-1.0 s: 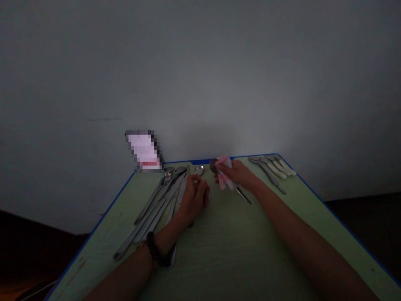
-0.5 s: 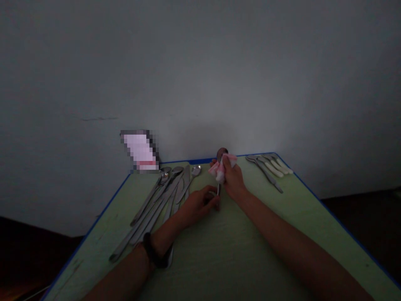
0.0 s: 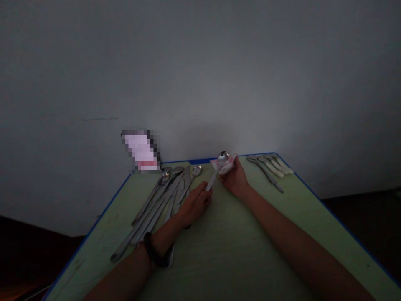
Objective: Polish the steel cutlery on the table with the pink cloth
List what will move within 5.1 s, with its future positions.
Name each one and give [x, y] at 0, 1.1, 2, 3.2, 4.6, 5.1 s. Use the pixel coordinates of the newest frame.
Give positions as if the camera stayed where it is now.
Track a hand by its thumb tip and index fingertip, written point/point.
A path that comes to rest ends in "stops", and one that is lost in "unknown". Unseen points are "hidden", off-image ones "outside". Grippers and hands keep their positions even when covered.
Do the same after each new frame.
right hand: [235, 156]/[224, 158] [226, 163]/[223, 163] [222, 166]/[220, 167] unknown

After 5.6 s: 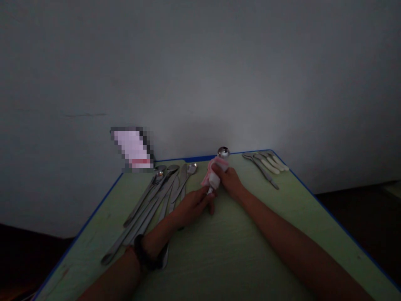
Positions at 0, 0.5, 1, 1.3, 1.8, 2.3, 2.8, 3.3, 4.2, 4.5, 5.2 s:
pink and white cloth: [214, 175] [227, 163] [228, 161] [227, 164] [217, 170] [229, 160] [220, 168] [221, 169] [217, 179] stops
steel spoon with round bowl: [213, 181] [218, 182] [216, 179] [216, 181] [212, 182] [217, 181] [212, 183] [204, 168] [230, 158] [257, 145] [262, 163]
left hand: [215, 196]/[214, 208] [214, 198]/[210, 212] [212, 189]/[206, 208] [214, 193]/[207, 212] [211, 190]/[205, 209] [213, 195]/[204, 212] [211, 191]/[204, 209] [201, 179]/[198, 198] [210, 190]/[211, 197] [212, 197]/[215, 190] [211, 201]/[216, 191]
right hand: [214, 168]/[215, 175] [230, 155]/[225, 161] [222, 160]/[224, 157] [222, 160]/[224, 164] [218, 160]/[215, 172] [229, 152]/[226, 158] [221, 159]/[217, 171] [222, 160]/[221, 160] [231, 149]/[227, 156] [257, 149]/[255, 147] [259, 160]/[260, 160]

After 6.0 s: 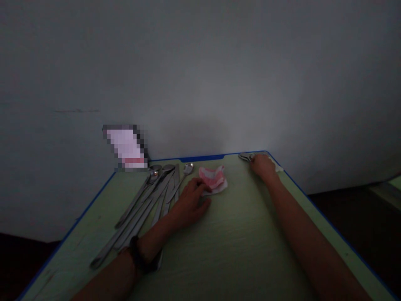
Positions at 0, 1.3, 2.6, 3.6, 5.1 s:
long steel spoon: [138, 196] hidden [130, 200] [143, 194] [183, 187]
left hand: [207, 201]/[212, 193] [159, 177]/[153, 175] [144, 194]/[144, 198] [150, 197]/[147, 195] [186, 192]/[190, 186]
right hand: [253, 163]/[254, 164] [210, 177]/[210, 174] [211, 177]/[210, 174] [210, 177]/[210, 174] [217, 171]/[216, 169]

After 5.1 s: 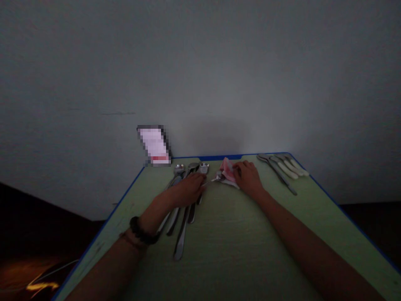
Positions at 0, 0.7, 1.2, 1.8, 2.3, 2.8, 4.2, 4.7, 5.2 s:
pink and white cloth: [229, 173] [230, 167] [227, 172] [234, 174] [234, 165] [233, 163] [235, 166] [232, 168] [233, 171]
long steel spoon: [204, 184] [214, 174] [209, 167] [216, 170] [224, 174] [222, 174] [223, 180] stops
left hand: [205, 188]/[209, 183] [213, 178]/[215, 172] [209, 175]/[209, 168] [213, 179]/[215, 173] [217, 181]/[220, 178] [217, 182]/[217, 182] [220, 187]/[219, 190] stops
right hand: [236, 170]/[234, 168] [240, 163]/[237, 163] [236, 167]/[232, 160] [237, 169]/[240, 157] [242, 162]/[241, 159] [249, 160]/[242, 156] [239, 168]/[237, 162] [239, 173]/[238, 167] [235, 166]/[232, 164]

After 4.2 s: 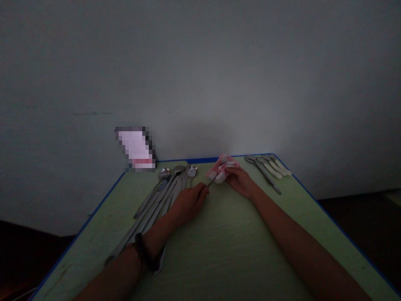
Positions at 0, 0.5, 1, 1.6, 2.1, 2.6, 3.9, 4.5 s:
pink and white cloth: [222, 169] [220, 171] [221, 173] [221, 175] [222, 176] [224, 177] [218, 183] [217, 181]
long steel spoon: [211, 183] [211, 182] [211, 184] [210, 183] [204, 176] [202, 176] [200, 176] [202, 173]
left hand: [208, 190]/[207, 194] [207, 190]/[208, 191] [208, 191]/[208, 192] [207, 190]/[208, 190] [202, 184]/[204, 188] [202, 182]/[206, 188] [201, 181]/[203, 187] [201, 182]/[205, 184]
right hand: [227, 170]/[225, 164] [227, 175]/[225, 169] [223, 169]/[220, 167] [223, 175]/[223, 174] [225, 173]/[226, 161] [229, 182]/[233, 176] [220, 177]/[222, 178] [222, 189]/[224, 172]

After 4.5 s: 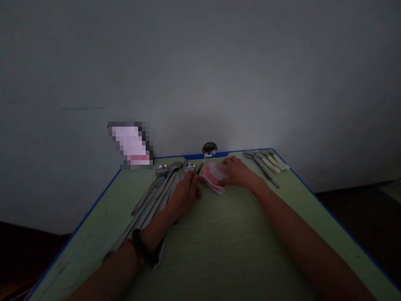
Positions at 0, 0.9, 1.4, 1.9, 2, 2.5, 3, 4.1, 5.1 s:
pink and white cloth: [215, 176] [220, 157] [220, 165] [222, 159] [221, 161] [222, 166] [224, 165] [221, 167] [217, 161]
long steel spoon: [200, 169] [204, 174] [209, 180] [209, 176] [208, 177] [210, 180] [211, 181] [210, 180] [207, 176]
left hand: [199, 177]/[203, 180] [204, 180]/[207, 185] [207, 188]/[207, 193] [206, 187]/[210, 185] [206, 186]/[210, 186] [209, 189]/[210, 189] [209, 189]/[209, 191] [209, 189]/[208, 191] [206, 184]/[209, 184]
right hand: [220, 184]/[222, 168] [222, 161]/[222, 154] [220, 163]/[218, 164] [226, 161]/[225, 156] [225, 164]/[224, 158] [224, 161]/[221, 160] [224, 167]/[223, 160] [223, 162]/[220, 160] [220, 169]/[220, 152]

